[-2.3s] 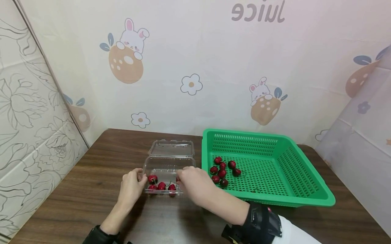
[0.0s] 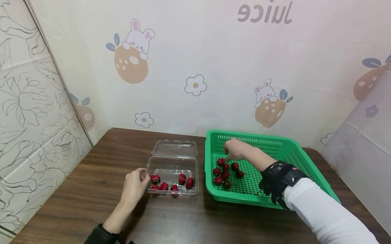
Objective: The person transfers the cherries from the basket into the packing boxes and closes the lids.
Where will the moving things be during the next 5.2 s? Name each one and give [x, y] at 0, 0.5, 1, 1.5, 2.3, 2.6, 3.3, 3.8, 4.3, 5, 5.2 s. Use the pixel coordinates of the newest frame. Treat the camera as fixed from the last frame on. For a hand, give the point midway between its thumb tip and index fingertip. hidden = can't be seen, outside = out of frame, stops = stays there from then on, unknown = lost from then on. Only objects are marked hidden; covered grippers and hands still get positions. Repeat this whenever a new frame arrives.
bright red cherry pair: [223, 165] [223, 165] [223, 164] [223, 164] [224, 158] [222, 156] [218, 151] [206, 153] [190, 157] [172, 164] [170, 165]
right hand: [233, 160] [231, 161] [234, 164] [233, 162] [236, 149] [237, 148] [235, 143] [222, 147] [204, 151] [187, 158] [185, 158]

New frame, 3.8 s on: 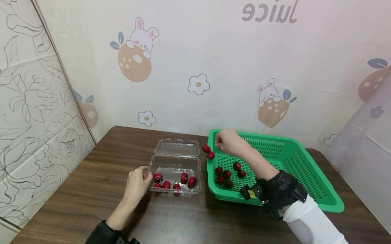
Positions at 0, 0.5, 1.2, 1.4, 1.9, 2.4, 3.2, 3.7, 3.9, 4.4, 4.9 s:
bright red cherry pair: [208, 152] [193, 156] [175, 163] [173, 164] [173, 166] [169, 170] [166, 172] stops
right hand: [225, 147] [207, 150] [189, 157] [188, 157] [184, 161] [178, 165] [175, 167] [176, 168] [177, 168] [182, 172] [195, 176]

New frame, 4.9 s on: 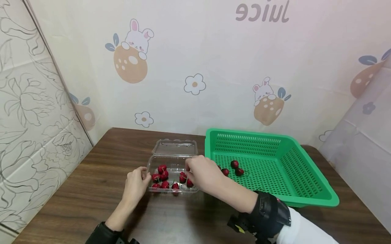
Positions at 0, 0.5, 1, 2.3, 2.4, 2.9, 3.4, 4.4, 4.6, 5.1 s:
dark red cherry bunch: [237, 168] [237, 168] [237, 168] [237, 168] [237, 168] [237, 168] [237, 168] [236, 168] [235, 166] [236, 157]
right hand: [193, 175] [212, 175] [224, 169] [240, 156] [240, 155] [241, 157] [238, 163] [239, 163] [239, 162] [241, 152]

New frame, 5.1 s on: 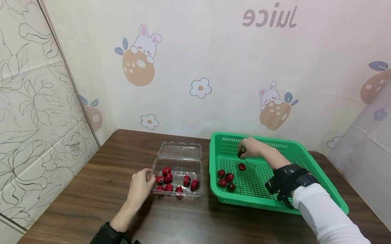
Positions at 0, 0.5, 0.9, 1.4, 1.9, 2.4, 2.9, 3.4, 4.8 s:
dark red cherry bunch: [241, 161] [240, 152] [237, 150] [226, 149] [212, 148] [195, 150] [183, 157] [179, 161] [181, 179]
right hand: [246, 156] [246, 149] [243, 147] [233, 146] [218, 145] [203, 148] [191, 149] [185, 150] [183, 167]

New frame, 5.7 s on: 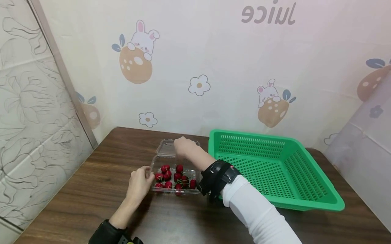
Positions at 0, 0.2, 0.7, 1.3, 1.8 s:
right hand: [183, 156] [185, 154] [198, 148] [222, 153] [231, 160]

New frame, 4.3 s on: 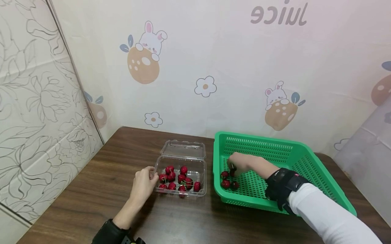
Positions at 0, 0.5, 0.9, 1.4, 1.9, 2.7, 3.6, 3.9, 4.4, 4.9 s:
dark red cherry bunch: [233, 177] [236, 166] [239, 159] [239, 151] [233, 147] [216, 153] [189, 157] [185, 159] [181, 163] [178, 169]
right hand: [240, 174] [243, 165] [247, 156] [249, 150] [244, 146] [227, 152] [199, 156] [193, 158] [189, 162] [187, 168]

